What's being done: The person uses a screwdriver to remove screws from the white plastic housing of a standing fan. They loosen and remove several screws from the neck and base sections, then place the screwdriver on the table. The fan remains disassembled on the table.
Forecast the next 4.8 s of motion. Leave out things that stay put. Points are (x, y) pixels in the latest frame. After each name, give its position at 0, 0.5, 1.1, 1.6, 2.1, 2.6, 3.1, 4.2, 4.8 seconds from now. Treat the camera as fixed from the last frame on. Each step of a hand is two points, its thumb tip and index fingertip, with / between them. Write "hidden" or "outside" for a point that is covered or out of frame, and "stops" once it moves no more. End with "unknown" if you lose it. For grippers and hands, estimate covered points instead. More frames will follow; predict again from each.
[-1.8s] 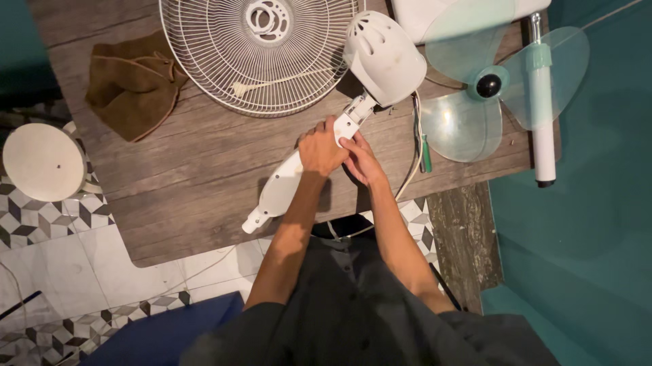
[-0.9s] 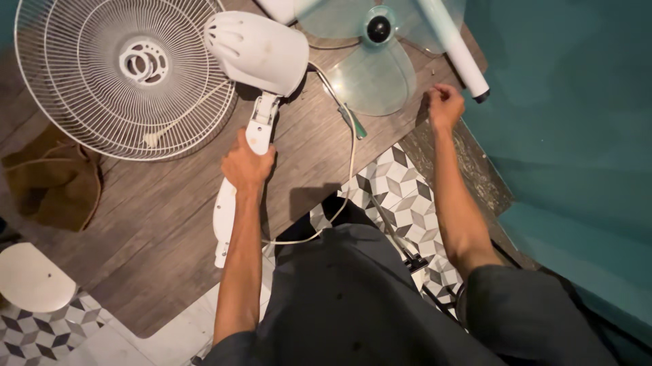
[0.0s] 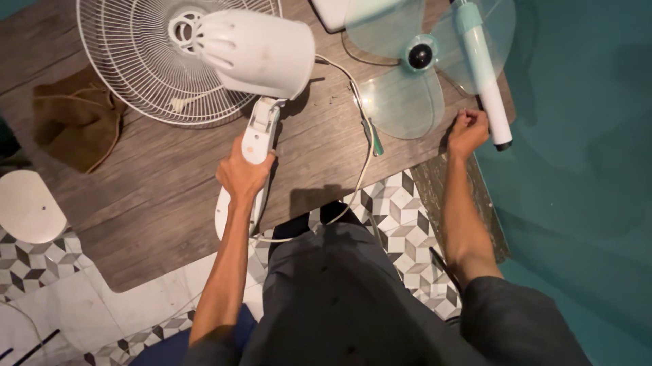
white fan motor and neck housing: (256, 143) (245, 164) (256, 163) (255, 166) (260, 163) (260, 162) (261, 161) stops
left hand: (271, 152)/(249, 134) (259, 170)/(236, 158) (266, 172)/(247, 155) (266, 172)/(246, 155) (272, 172)/(249, 155) (269, 171)/(248, 154) (270, 171)/(247, 153) (269, 166)/(243, 149) (264, 168)/(244, 151)
right hand: (465, 102)/(470, 105) (452, 104)/(453, 106) (406, 137)/(407, 134) (350, 70)/(352, 69) (328, 52)/(330, 49) (330, 46)/(331, 48) (328, 46)/(330, 45) (268, 149)/(267, 145) (266, 150)/(269, 146)

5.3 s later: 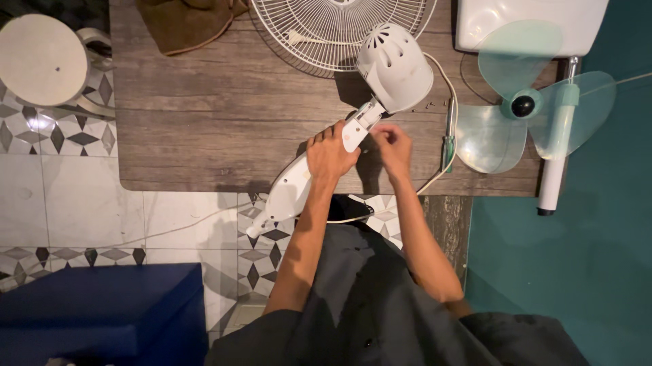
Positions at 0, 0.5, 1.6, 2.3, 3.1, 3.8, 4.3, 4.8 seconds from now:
green-handled screwdriver: (448, 138) (450, 139) (448, 146) (418, 152) (388, 139) (383, 129) (372, 133) (374, 136)
right hand: (375, 133)/(376, 130) (436, 154)/(445, 144) (440, 153)/(454, 145) (437, 154)/(453, 149) (395, 143)/(411, 135) (384, 132)/(396, 118) (368, 136)/(380, 110) (377, 141)/(389, 123)

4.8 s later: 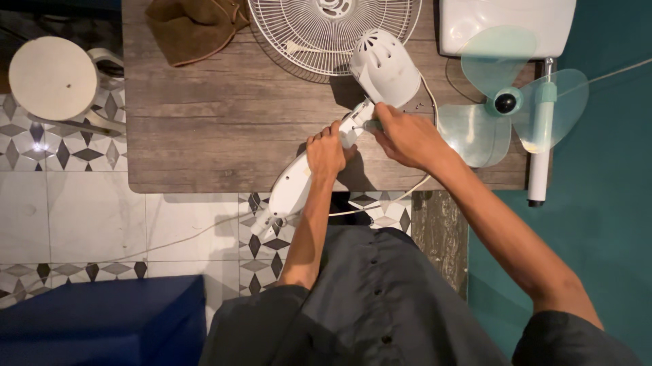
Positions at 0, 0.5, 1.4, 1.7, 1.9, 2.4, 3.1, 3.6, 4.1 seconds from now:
right hand: (373, 133)/(383, 116) (369, 122)/(385, 110) (366, 118)/(388, 109) (371, 125)/(377, 108) (371, 117)/(391, 110) (369, 124)/(386, 106) (379, 127)/(377, 113) (381, 126)/(376, 112) (384, 135)/(376, 113)

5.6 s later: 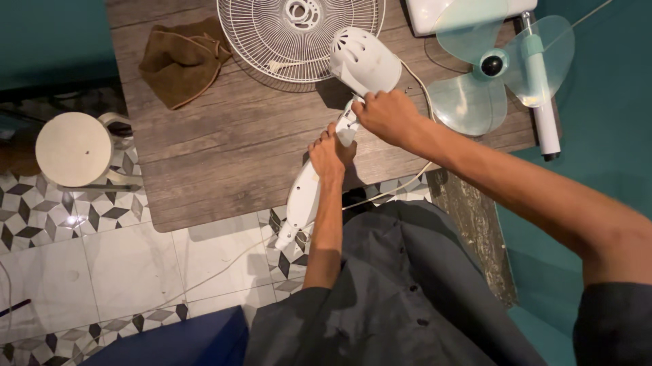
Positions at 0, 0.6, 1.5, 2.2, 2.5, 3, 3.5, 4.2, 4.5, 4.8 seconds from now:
green-handled screwdriver: (360, 120) (365, 117) (361, 117) (359, 119) (358, 119) (366, 122) (362, 113) (395, 95) (407, 118) (404, 129)
right hand: (368, 115)/(367, 108) (367, 115)/(384, 109) (372, 124)/(377, 117) (372, 116)/(373, 112) (370, 123)/(371, 122) (364, 130)/(380, 110) (373, 112)/(372, 106) (405, 86)/(421, 97) (426, 123)/(427, 128) (420, 139)/(421, 132)

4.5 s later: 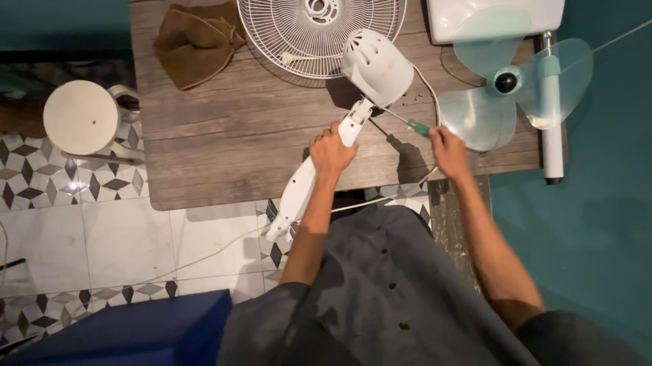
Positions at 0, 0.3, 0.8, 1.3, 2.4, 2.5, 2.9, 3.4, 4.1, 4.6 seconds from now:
white fan motor and neck housing: (348, 130) (345, 131) (338, 128) (341, 131) (342, 131) (342, 131) (341, 133) (342, 133) (337, 141) (346, 147)
green-handled screwdriver: (411, 123) (404, 135) (399, 140) (403, 136) (409, 140) stops
left hand: (353, 144)/(338, 125) (352, 149)/(334, 129) (342, 146)/(333, 129) (342, 145)/(331, 126) (345, 142)/(332, 130) (346, 141)/(332, 129) (344, 141)/(331, 130) (344, 147)/(332, 130) (345, 153)/(329, 136) (353, 155)/(338, 139)
right hand: (431, 130)/(431, 134) (423, 145)/(424, 138) (412, 152)/(419, 142) (403, 144)/(403, 140) (355, 127)/(340, 129) (356, 128)/(340, 129) (353, 130)/(340, 131) (404, 134)/(395, 139) (425, 117)/(426, 115) (408, 115)/(410, 109)

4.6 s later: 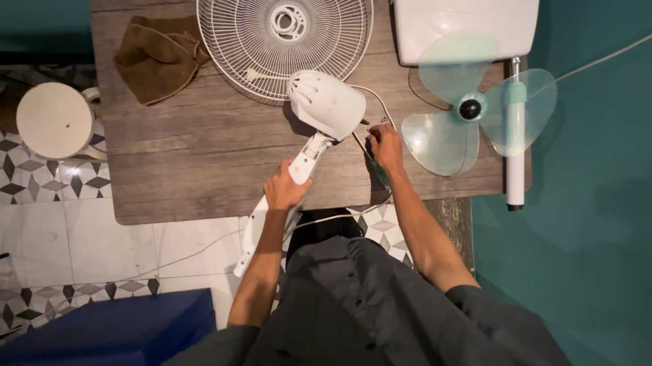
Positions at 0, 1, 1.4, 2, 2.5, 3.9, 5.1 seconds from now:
white fan motor and neck housing: (302, 168) (296, 145) (295, 141) (279, 152) (277, 157) (273, 162) (275, 153)
small dark screw: hidden hidden (349, 132) (285, 138) (282, 149) (276, 163) (282, 153)
left hand: (309, 177)/(293, 160) (300, 160)/(289, 136) (301, 156)/(290, 133) (291, 163)/(264, 137) (260, 204)/(223, 170) (261, 201)/(220, 176) (261, 198)/(222, 173)
right hand: (370, 135)/(372, 129) (371, 132)/(371, 129) (350, 134)/(351, 132) (288, 136)/(289, 133) (286, 146)/(286, 144) (280, 165)/(278, 161) (284, 157)/(285, 151)

